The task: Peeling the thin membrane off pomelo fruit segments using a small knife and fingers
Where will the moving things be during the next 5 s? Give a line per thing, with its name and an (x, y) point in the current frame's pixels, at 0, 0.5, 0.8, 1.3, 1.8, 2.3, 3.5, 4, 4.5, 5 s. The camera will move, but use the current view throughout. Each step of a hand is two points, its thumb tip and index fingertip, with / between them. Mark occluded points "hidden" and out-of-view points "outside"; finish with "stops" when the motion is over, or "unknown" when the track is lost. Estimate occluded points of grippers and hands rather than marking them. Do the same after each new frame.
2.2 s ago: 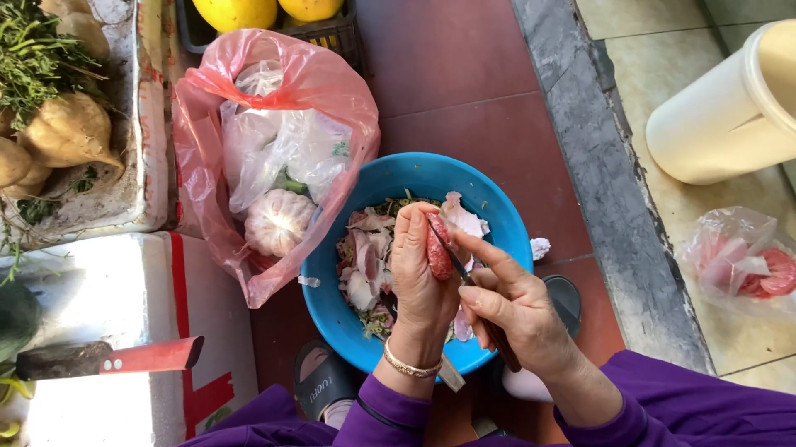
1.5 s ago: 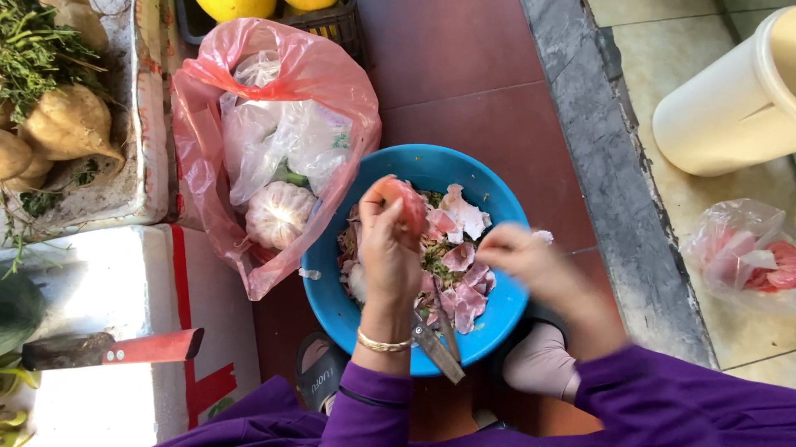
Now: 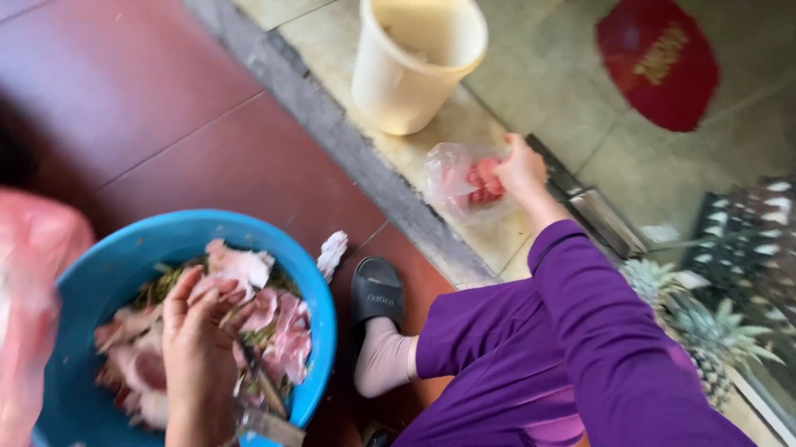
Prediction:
small dark knife with wooden handle: (262, 376) (262, 376) (262, 376) (270, 365) (253, 422) outside outside outside outside outside
pink pomelo segment with membrane: hidden (138, 391) (109, 397) (115, 398) (117, 428) outside outside outside outside outside
left hand: (206, 300)/(195, 272) (61, 401)/(49, 397) (137, 388)/(113, 405) (106, 391)/(104, 394) (87, 408)/(100, 376) outside outside outside outside outside

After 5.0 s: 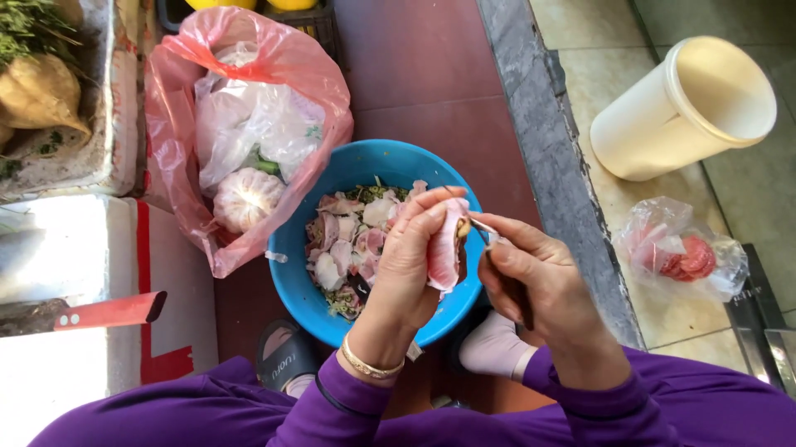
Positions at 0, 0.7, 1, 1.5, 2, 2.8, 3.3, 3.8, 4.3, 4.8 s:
small dark knife with wooden handle: (500, 263) (508, 233) (522, 246) (510, 244) (501, 240) (421, 318) stops
pink pomelo segment with membrane: (446, 246) (440, 252) (439, 249) (472, 223) (447, 229) (401, 204) (394, 200) (393, 204) (398, 202) (405, 204)
left hand: (439, 209)/(449, 186) (445, 219)/(465, 207) (443, 216)/(461, 206) (488, 237)/(485, 196) (433, 202)/(448, 183) (347, 197)/(385, 169) (402, 208)/(385, 170) (416, 225)/(385, 180) (411, 222)/(385, 176) (417, 208)/(405, 175)
right hand: (498, 248)/(480, 213) (528, 231)/(507, 196) (539, 238)/(505, 198) (528, 227)/(492, 204) (520, 232)/(502, 202) (413, 219)/(414, 206) (416, 225)/(412, 218) (423, 226)/(417, 226) (439, 208)/(440, 220) (426, 215)/(422, 218)

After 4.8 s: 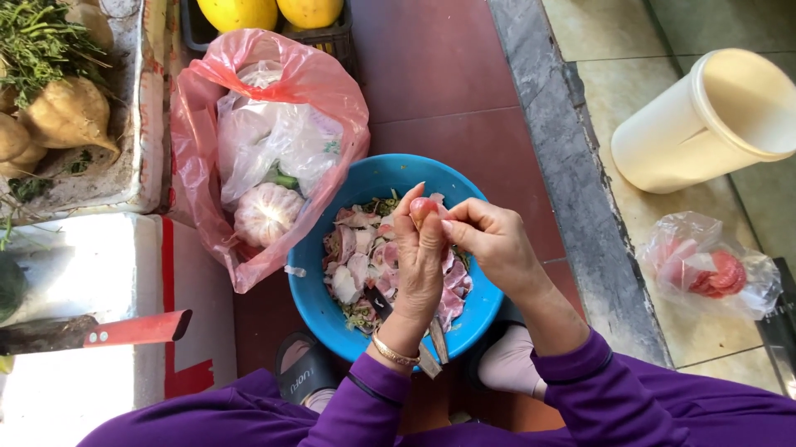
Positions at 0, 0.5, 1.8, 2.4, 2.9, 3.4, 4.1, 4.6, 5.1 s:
pink pomelo segment with membrane: (424, 214) (420, 222) (429, 222) (403, 211) (451, 218) (463, 222) (459, 224) stops
left hand: (437, 218)/(423, 185) (413, 213)/(407, 187) (419, 204)/(419, 185) (405, 195)/(388, 177) (435, 210)/(412, 203) (449, 220)/(445, 205) (467, 227)/(460, 204) stops
right hand: (445, 225)/(440, 228) (466, 230)/(460, 238) (458, 230)/(459, 223) (448, 291)/(438, 266) (472, 216)/(473, 213) (488, 212)/(483, 211) (483, 222)/(481, 218) (481, 226)/(477, 225) (484, 227)/(477, 225)

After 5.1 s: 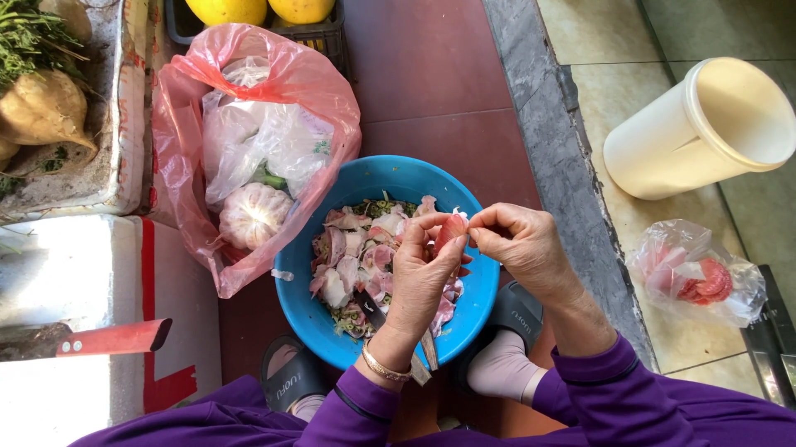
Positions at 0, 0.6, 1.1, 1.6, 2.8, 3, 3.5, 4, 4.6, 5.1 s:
pink pomelo segment with membrane: (451, 236) (453, 237) (448, 241) (449, 243) (423, 227) (421, 224) (422, 238) (438, 246) (418, 232) (428, 238)
left hand: (462, 237)/(451, 216) (463, 241)/(456, 218) (460, 239)/(455, 221) (457, 241)/(461, 223) (402, 205)/(421, 189) (412, 215)/(410, 193) (406, 211)/(404, 190) (427, 211)/(432, 199) (389, 214)/(411, 190) (419, 220)/(431, 207)
right hand: (476, 235)/(469, 233) (477, 241)/(470, 238) (474, 242)/(469, 237) (474, 242)/(466, 245) (466, 239)/(466, 243) (435, 252)/(437, 250) (439, 255)/(444, 250) (481, 214)/(485, 219) (428, 241)/(431, 227) (447, 241)/(444, 232)

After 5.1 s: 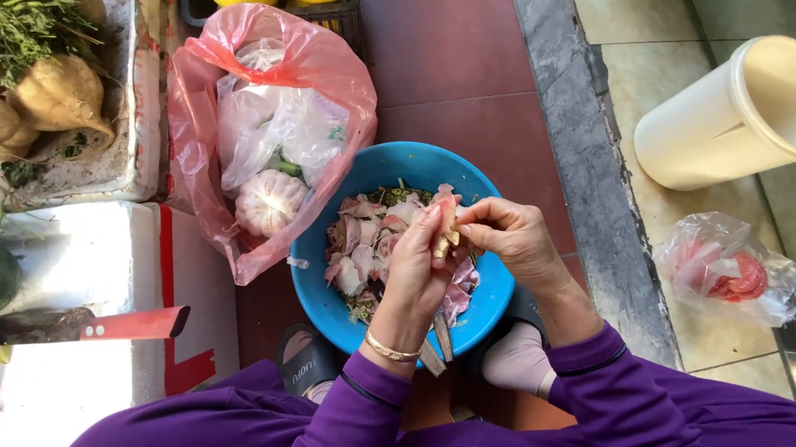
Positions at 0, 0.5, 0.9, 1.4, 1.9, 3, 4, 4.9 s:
pink pomelo segment with membrane: (444, 228) (447, 228) (451, 229) (450, 228) (447, 225) (437, 223) (442, 217) (428, 216)
left hand: (435, 210)/(447, 197) (436, 209)/(449, 197) (438, 208)/(449, 194) (439, 208)/(451, 191) (431, 204)/(442, 184) (422, 199)/(433, 182) (422, 199)/(432, 182) (411, 197)/(421, 178)
right hand: (464, 232)/(461, 223) (465, 229)/(463, 223) (468, 226)/(466, 223) (469, 231)/(467, 228) (466, 238)/(465, 229) (467, 247)/(466, 240) (454, 244)/(454, 234) (457, 251)/(458, 243)

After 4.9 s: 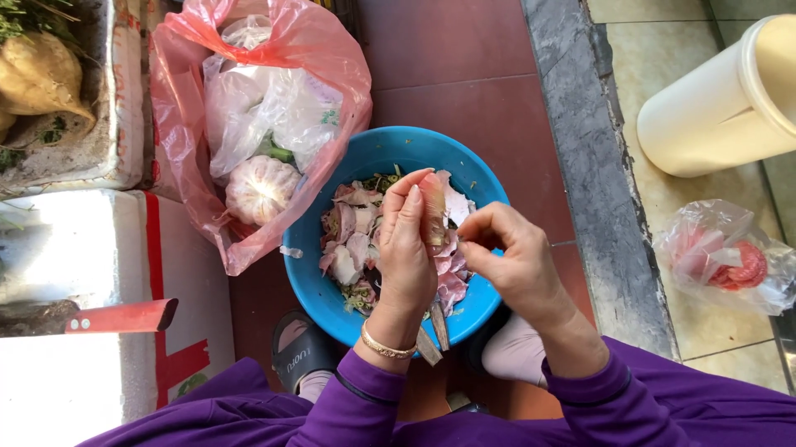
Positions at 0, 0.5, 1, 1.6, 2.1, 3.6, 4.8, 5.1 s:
pink pomelo segment with membrane: (432, 211) (445, 204) (442, 205) (424, 216) (424, 220) (454, 230) (416, 225) (400, 222)
left hand: (413, 190)/(424, 169) (429, 199)/(437, 172) (427, 199)/(431, 174) (403, 198)/(410, 177) (405, 193)/(424, 178) (438, 204)/(453, 192) (389, 180)/(404, 164) (365, 187)/(391, 171)
right hand: (461, 248)/(462, 240) (447, 249)/(448, 247) (450, 242)/(452, 249) (468, 236)/(465, 234) (479, 263)/(478, 266) (470, 230)/(467, 228) (456, 280)/(464, 277) (439, 319)/(438, 280)

